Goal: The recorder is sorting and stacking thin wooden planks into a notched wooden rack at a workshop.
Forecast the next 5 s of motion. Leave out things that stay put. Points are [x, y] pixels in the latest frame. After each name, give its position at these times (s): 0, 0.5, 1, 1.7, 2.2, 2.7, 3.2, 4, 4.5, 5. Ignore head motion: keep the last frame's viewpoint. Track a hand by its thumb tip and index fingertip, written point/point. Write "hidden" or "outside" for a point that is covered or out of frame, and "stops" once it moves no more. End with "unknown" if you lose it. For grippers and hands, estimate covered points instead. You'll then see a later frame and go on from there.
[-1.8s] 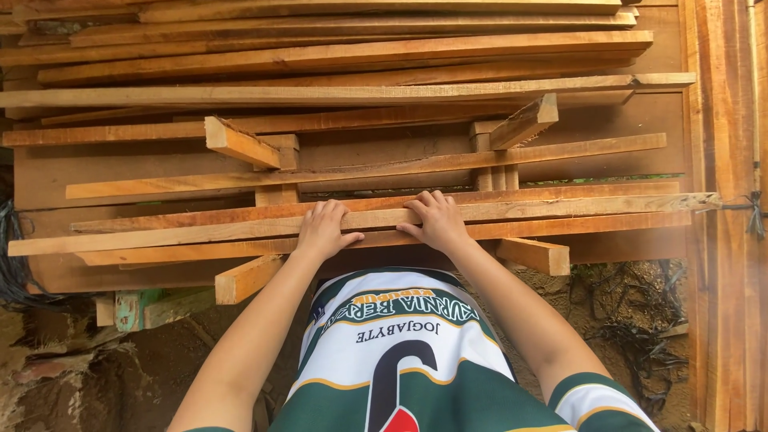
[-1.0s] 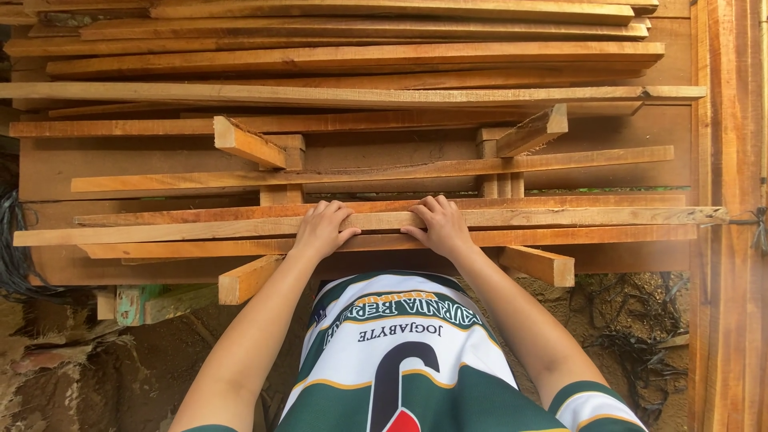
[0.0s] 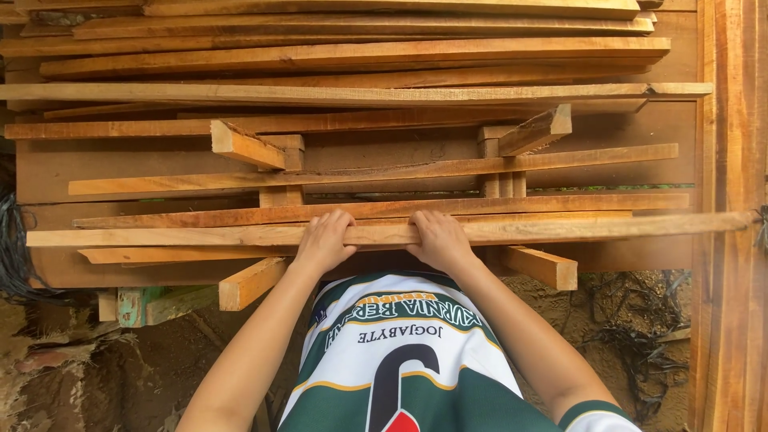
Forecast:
pale wooden plank with a chipped, dark-spotted end: [384, 233] [385, 238] [385, 241] [385, 240] [384, 241] [386, 172] [378, 172] stops
long pale yellowish plank with a knot: [360, 96] [360, 96] [360, 96] [360, 96] [360, 96] [360, 96] [360, 96] [368, 88] [373, 117] [374, 216]
left hand: [352, 248]/[350, 227] [358, 253]/[347, 235] [365, 254]/[362, 233] [365, 252]/[368, 230] [365, 255]/[367, 234] [372, 183]/[370, 163] [353, 183]/[345, 163] [324, 98]/[315, 76] [350, 130]/[333, 108] [355, 232]/[353, 210]
right hand: [410, 248]/[414, 224] [408, 255]/[414, 231] [396, 237]/[413, 227] [385, 212]/[402, 205] [388, 213]/[400, 200] [409, 175]/[403, 156] [393, 170]/[404, 150] [421, 106]/[426, 85] [409, 125]/[425, 111] [403, 227]/[410, 206]

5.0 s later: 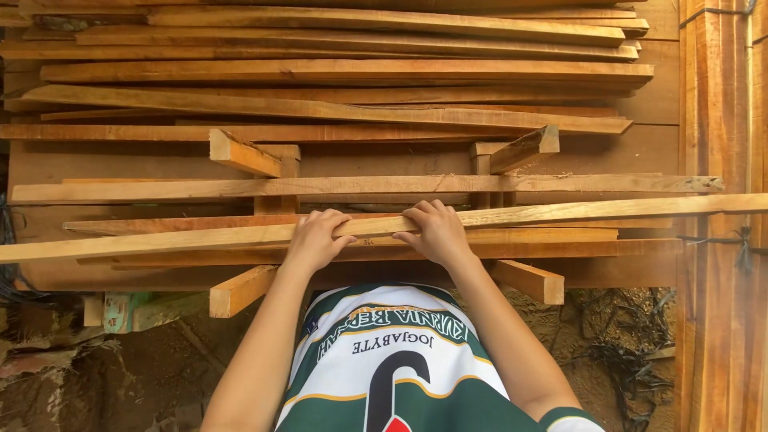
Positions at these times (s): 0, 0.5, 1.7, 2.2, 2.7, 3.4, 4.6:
long pale yellowish plank with a knot: [370, 226] [364, 234] [367, 236] [363, 239] [366, 239] [368, 243] [365, 227]
left hand: [350, 242]/[349, 220] [360, 245]/[353, 227] [362, 260]/[351, 226] [363, 261]/[354, 230] [359, 266]/[356, 229] [359, 253]/[355, 238] [363, 229]/[357, 218]
right hand: [398, 237]/[405, 216] [401, 233]/[406, 224] [397, 245]/[402, 226] [387, 250]/[389, 229] [382, 256]/[392, 229] [389, 254]/[396, 237] [390, 240]/[389, 216]

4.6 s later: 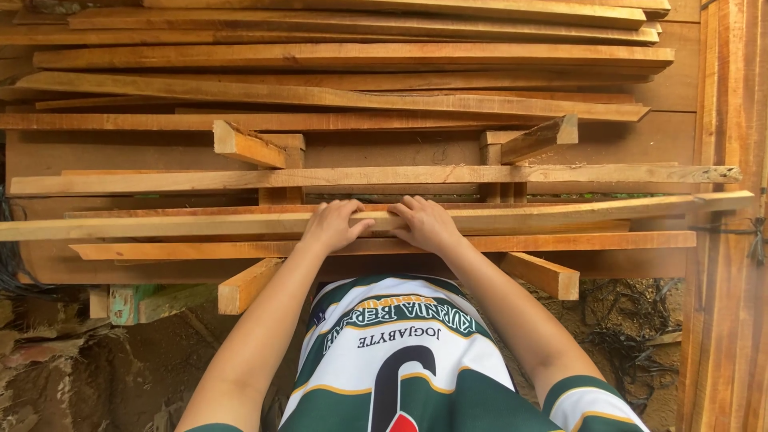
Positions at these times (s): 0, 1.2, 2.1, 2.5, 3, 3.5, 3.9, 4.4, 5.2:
long pale yellowish plank with a knot: [370, 221] [369, 215] [362, 212] [360, 212] [359, 218] [367, 237] stops
orange wooden plank with a slanted end: [385, 246] [385, 246] [385, 246] [385, 246] [385, 246] [385, 246] [385, 246] [385, 246] [391, 219]
left hand: [368, 224]/[361, 211] [357, 228]/[358, 206] [333, 223]/[335, 203] [352, 222]/[344, 202] [357, 224]/[347, 208] [358, 246]/[349, 240] [358, 246]/[356, 228] [363, 266]/[362, 226] [359, 229]/[356, 215]
right hand: [395, 234]/[394, 210] [396, 227]/[396, 208] [371, 225]/[372, 206] [371, 218]/[394, 211] [374, 217]/[386, 206] [383, 243]/[387, 237] [380, 245]/[379, 229] [376, 262]/[380, 226] [410, 233]/[405, 220]

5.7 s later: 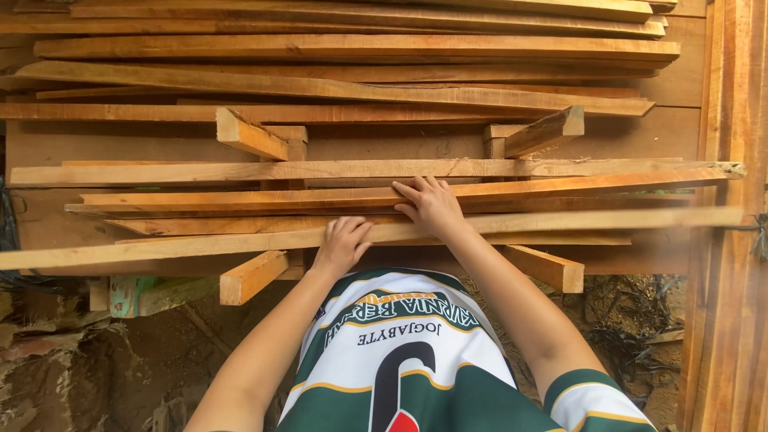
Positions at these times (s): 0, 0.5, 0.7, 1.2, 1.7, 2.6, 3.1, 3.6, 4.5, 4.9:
orange wooden plank with a slanted end: [396, 196] [392, 189] [392, 189] [394, 189] [383, 221] [386, 221] stops
smooth pale cream wooden plank: hidden hidden hidden hidden hidden hidden hidden outside outside [369, 148]
left hand: [371, 244]/[371, 224] [367, 250]/[370, 229] [371, 249]/[369, 228] [359, 200]/[350, 182] [358, 231]/[352, 213] [366, 249]/[358, 213] [378, 222]/[357, 215] outside outside [330, 165]/[321, 136]
right hand: [397, 209]/[395, 184] [415, 248]/[412, 228] [410, 247]/[409, 227] [412, 197]/[420, 179] [410, 229]/[412, 211] [388, 203]/[408, 202] [385, 200]/[397, 191] outside outside [411, 169]/[420, 142]

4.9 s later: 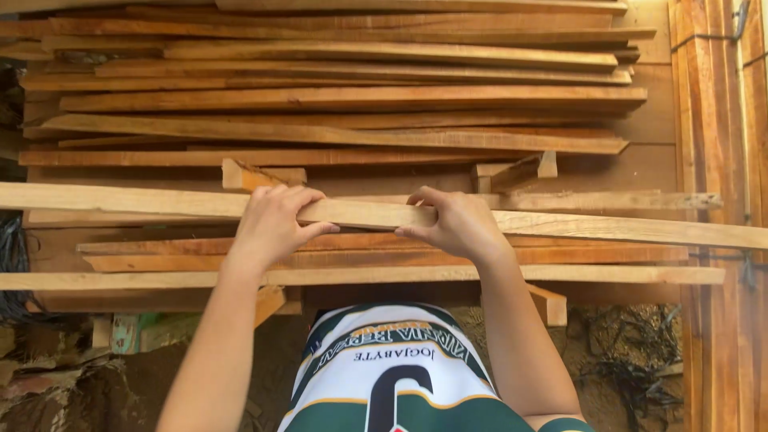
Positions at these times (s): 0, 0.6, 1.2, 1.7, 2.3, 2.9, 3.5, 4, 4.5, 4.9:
pale wooden plank with a chipped, dark-spotted end: [374, 203] [374, 203] [374, 203] [374, 203] [374, 203] [374, 203] [374, 203] [375, 210] [371, 251] [369, 285]
smooth pale cream wooden plank: [366, 214] [358, 255] [358, 255] [360, 256] [360, 255] [363, 256] [364, 253] stops
left hand: [329, 230]/[321, 202] [345, 266]/[339, 247] [353, 270]/[343, 245] [350, 270]/[342, 247] [351, 270]/[343, 245] [351, 302]/[344, 248] [349, 298]/[344, 244] [331, 225]/[320, 195] [337, 267]/[332, 246] [331, 302]/[328, 277]
right hand: [406, 234]/[414, 206] [392, 267]/[397, 247] [394, 260]/[400, 246] [397, 267]/[408, 255] [389, 263]/[393, 249] [389, 265]/[393, 250] [376, 270]/[399, 246] [384, 226]/[388, 193] [402, 263]/[402, 239] [397, 298]/[396, 276]

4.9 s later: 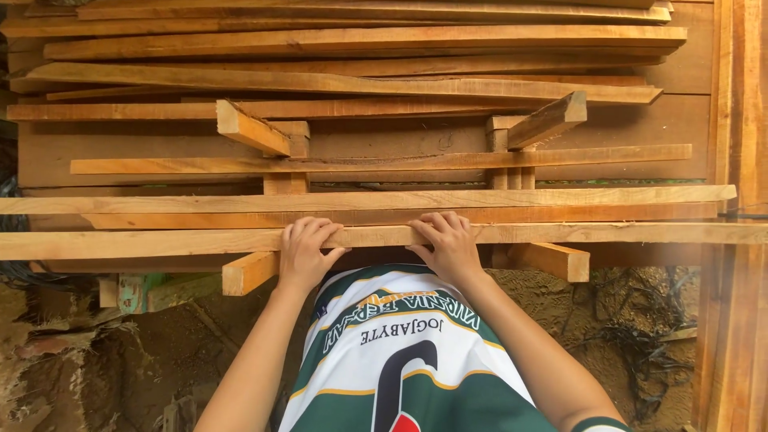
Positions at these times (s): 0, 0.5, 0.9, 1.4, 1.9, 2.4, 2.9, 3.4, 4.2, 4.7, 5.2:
long reddish-brown wooden plank: hidden hidden hidden hidden hidden hidden hidden hidden outside outside [370, 34]
left hand: [343, 253]/[340, 227] [345, 254]/[343, 230] [347, 250]/[348, 234] [352, 257]/[354, 235] [358, 253]/[353, 237] [367, 252]/[367, 229] [387, 256]/[389, 234] [393, 249]/[385, 230] outside outside outside
right hand: [411, 248]/[411, 225] [412, 249]/[410, 228] [416, 249]/[422, 230] [410, 256]/[408, 232] [401, 254]/[412, 233] [401, 252]/[403, 229] [377, 209]/[405, 207] [373, 204]/[401, 201] outside outside outside

